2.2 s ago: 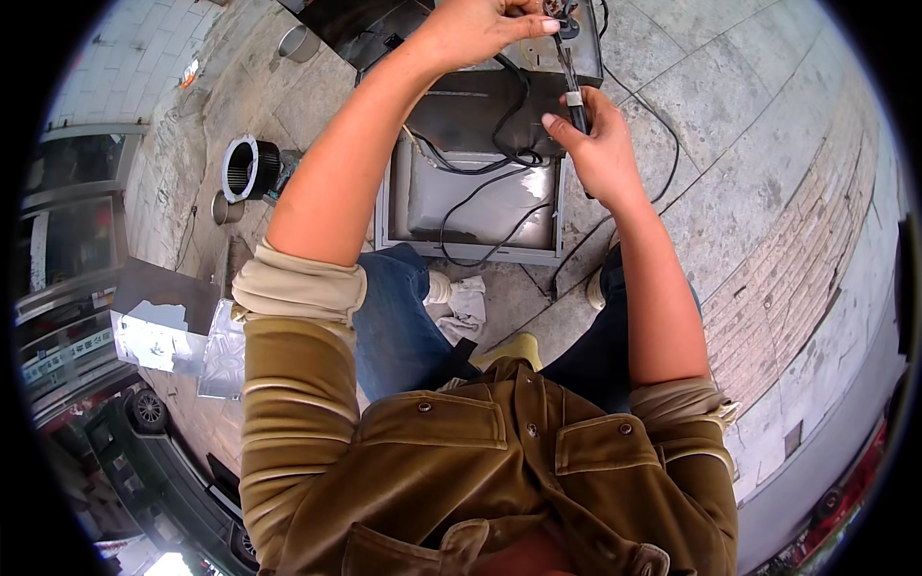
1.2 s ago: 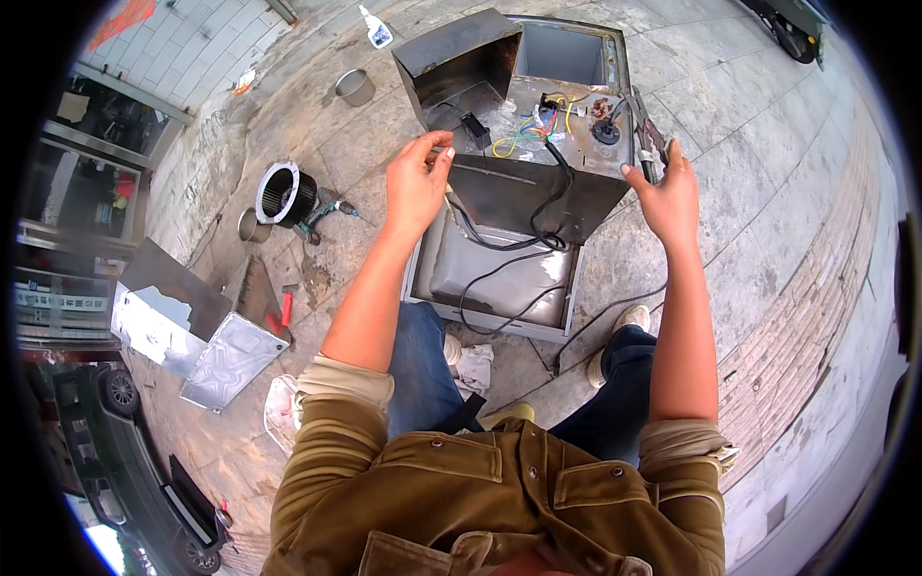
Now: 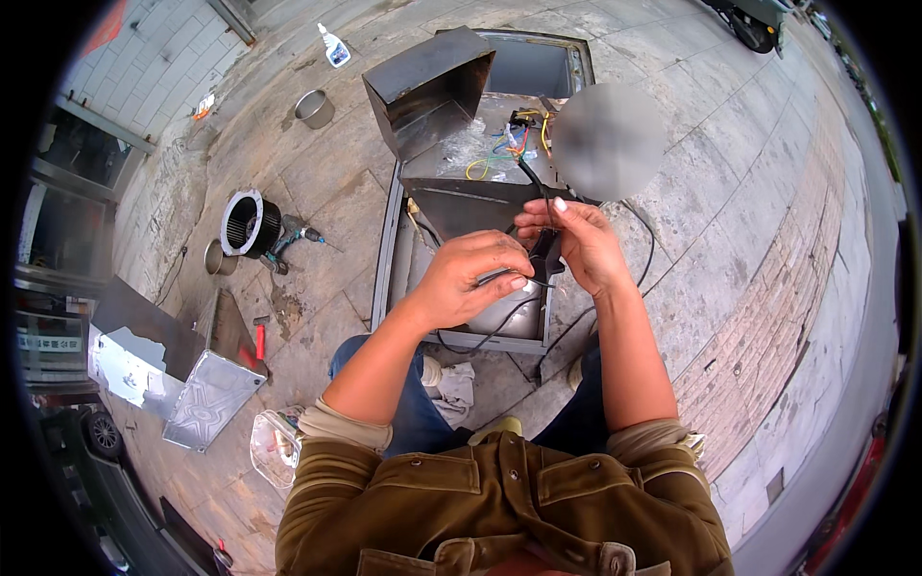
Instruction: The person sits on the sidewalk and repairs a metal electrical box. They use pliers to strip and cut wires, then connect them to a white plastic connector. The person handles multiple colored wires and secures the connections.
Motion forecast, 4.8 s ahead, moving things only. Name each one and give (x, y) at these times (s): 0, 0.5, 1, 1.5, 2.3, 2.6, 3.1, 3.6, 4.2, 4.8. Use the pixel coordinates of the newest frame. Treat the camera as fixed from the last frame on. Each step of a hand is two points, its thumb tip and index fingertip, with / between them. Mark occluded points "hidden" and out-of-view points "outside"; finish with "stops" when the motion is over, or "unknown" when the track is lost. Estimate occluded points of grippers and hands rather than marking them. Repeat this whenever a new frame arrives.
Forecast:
black capacitor with wire leads: (545, 246) (550, 269) (525, 263) (604, 210) (579, 196) hidden hidden hidden hidden hidden
left hand: (522, 281)/(523, 273) (496, 220)/(498, 225) (493, 221)/(490, 227) (481, 206)/(489, 205) (552, 141)/(554, 126) (538, 153)/(541, 145) (540, 145)/(541, 137) (532, 147)/(547, 134) (532, 149)/(540, 140) (519, 169)/(514, 176)
right hand: (553, 201)/(528, 206) (539, 224)/(533, 212) (522, 243)/(521, 228) (606, 158)/(585, 141) (579, 144)/(575, 140) (552, 149)/(549, 141) (541, 153)/(539, 148) (539, 159)/(534, 153) (538, 158)/(532, 152) (540, 174)/(534, 163)

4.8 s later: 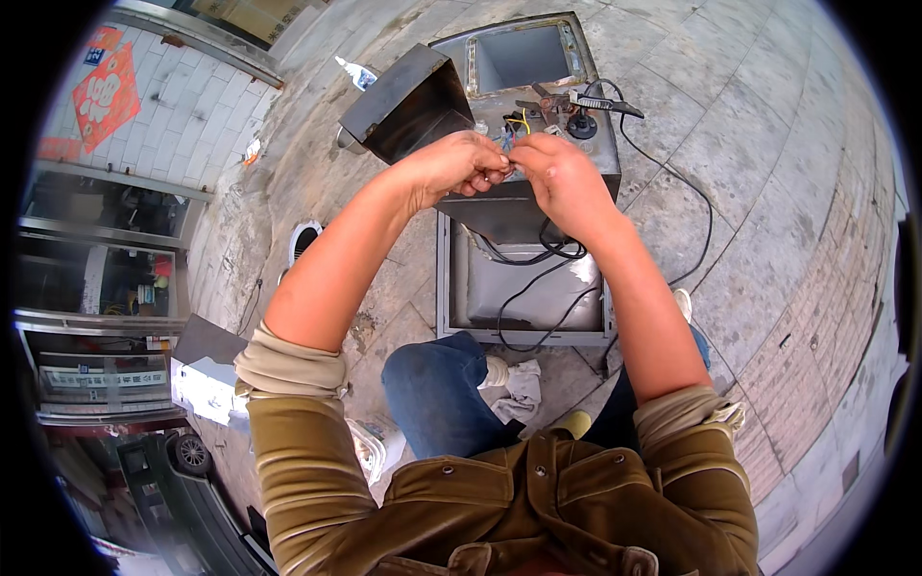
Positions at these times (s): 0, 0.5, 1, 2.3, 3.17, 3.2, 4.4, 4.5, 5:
left hand: (506, 168)/(505, 176) (511, 155)/(513, 143) (495, 147)/(495, 128) (507, 145)/(515, 158) (510, 159)/(503, 143) (510, 161)/(506, 145) (508, 160)/(504, 148) (507, 156)/(502, 146) (499, 152)/(504, 140)
right hand: (525, 168)/(516, 159) (532, 155)/(525, 145) stops

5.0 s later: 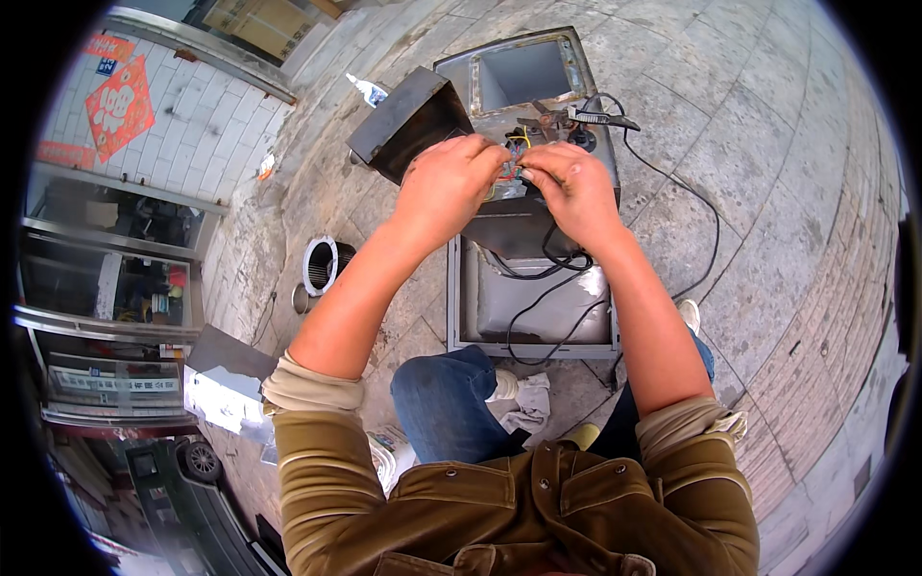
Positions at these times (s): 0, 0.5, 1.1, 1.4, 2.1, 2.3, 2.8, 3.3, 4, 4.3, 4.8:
white plastic crimp connector: hidden hidden hidden hidden (497, 165) (434, 190) (221, 377) (193, 430) (197, 418) (277, 340) (498, 164)
black capacitor with wire leads: hidden hidden hidden (539, 183) (543, 186) (548, 190) (562, 178) (554, 183) (560, 190) (541, 195) hidden
left hand: (499, 170)/(503, 158) (499, 168)/(497, 172) (508, 173)/(515, 163) (464, 158)/(457, 156) (502, 180)/(493, 171) (425, 182)/(439, 189) (210, 376)/(225, 367) (189, 430)/(196, 427) (193, 419)/(196, 414) (274, 341)/(279, 335) (492, 165)/(498, 157)
right hand: (528, 173)/(526, 164) (525, 176)/(525, 167) (529, 174)/(526, 163) (539, 159)/(538, 150) (539, 156)/(537, 149) (546, 155)/(544, 148) (569, 144)/(566, 135) (557, 151)/(561, 135) (560, 153)/(559, 139) (544, 170)/(539, 158) (525, 181)/(523, 173)

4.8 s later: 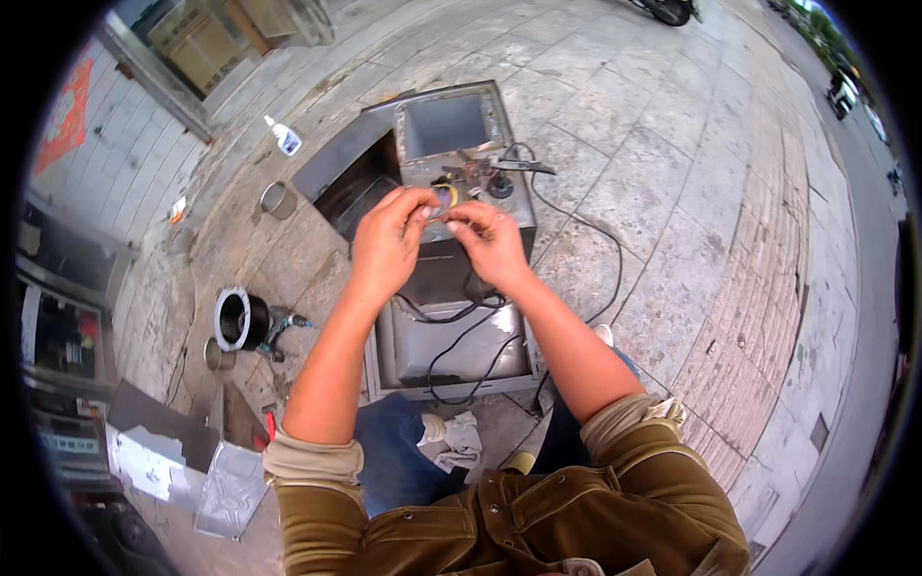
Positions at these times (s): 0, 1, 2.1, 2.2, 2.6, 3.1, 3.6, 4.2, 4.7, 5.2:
black wire-stripping pliers: (503, 164) (503, 164) (503, 164) (500, 166) (500, 168) (501, 222) (491, 226) (487, 227) (486, 226) hidden
white plastic crimp connector: (429, 210) (461, 194) (468, 210) (467, 211) (468, 210) (484, 218) (483, 219) (484, 218) hidden hidden
black capacitor with wire leads: hidden hidden (418, 248) (414, 256) (413, 257) hidden hidden hidden hidden (405, 277)
yellow wire: (451, 193) (451, 193) (451, 193) (451, 193) (451, 193) (451, 193) (451, 193) (451, 193) (451, 193) (443, 220)
left hand: (424, 210)/(429, 203) (464, 227)/(450, 209) (442, 223)/(445, 212) (442, 223)/(444, 213) (445, 224)/(446, 214) (455, 231)/(459, 219) (457, 229)/(461, 219) (460, 230)/(463, 218) (460, 229)/(463, 219) (437, 215)/(437, 204)
right hand: (449, 226)/(447, 219) (459, 205)/(454, 198) (497, 191)/(522, 150) (489, 219)/(514, 158) (506, 212)/(518, 187) (493, 248)/(482, 248) (475, 252)/(477, 252) (474, 251)/(477, 253) (476, 255)/(482, 255) (497, 210)/(516, 165)

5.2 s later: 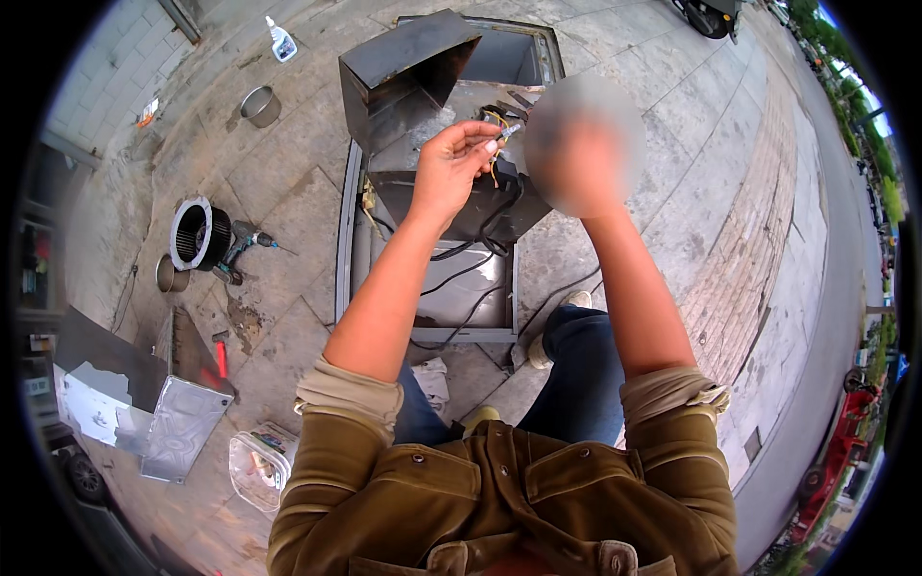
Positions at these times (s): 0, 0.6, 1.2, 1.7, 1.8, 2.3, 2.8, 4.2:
black capacitor with wire leads: (506, 173) (506, 173) (506, 173) (483, 209) (488, 208) (528, 215) (577, 100) (578, 162)
yellow wire: (497, 150) (495, 130) (503, 149) (542, 119) (541, 128) (545, 123) (535, 111) (529, 109)
left hand: (499, 143)/(500, 131) (489, 156)/(492, 143) (454, 216)/(440, 205) (483, 227)/(472, 205) (482, 232)/(470, 211) (486, 233)/(482, 227) (458, 60)/(464, 50) (508, 107)/(514, 95)
right hand: (538, 155)/(571, 117) (518, 149)/(517, 129) (508, 150)/(504, 135) (522, 112)/(517, 107) (522, 122)/(515, 110) (531, 124)/(528, 129) (532, 112)/(515, 112) (519, 119)/(509, 122)

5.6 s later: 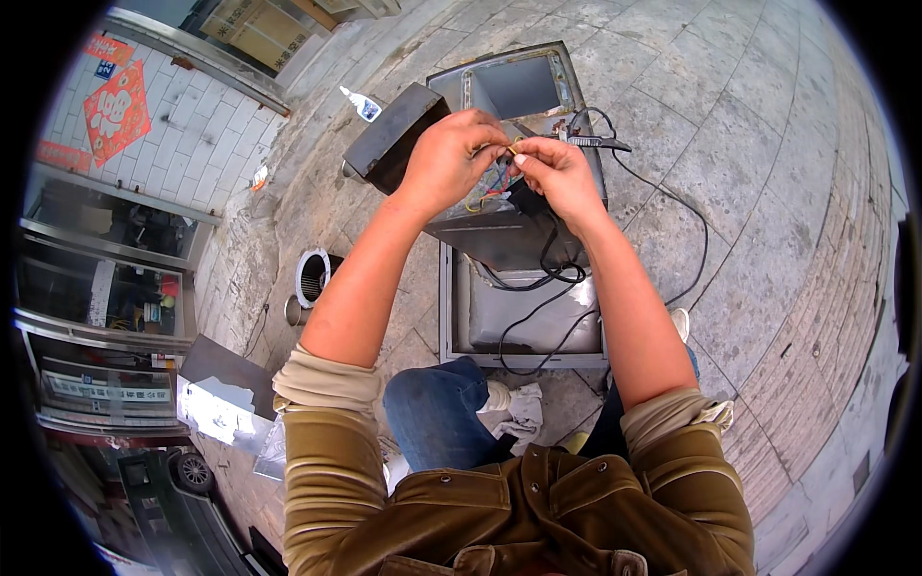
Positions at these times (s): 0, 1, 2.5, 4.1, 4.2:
yellow wire: (514, 145) (510, 151) (511, 158) stops
left hand: (497, 152)/(501, 140) (495, 165)/(495, 141) (496, 176)/(497, 162) (500, 164)/(496, 178) (496, 167)/(485, 157)

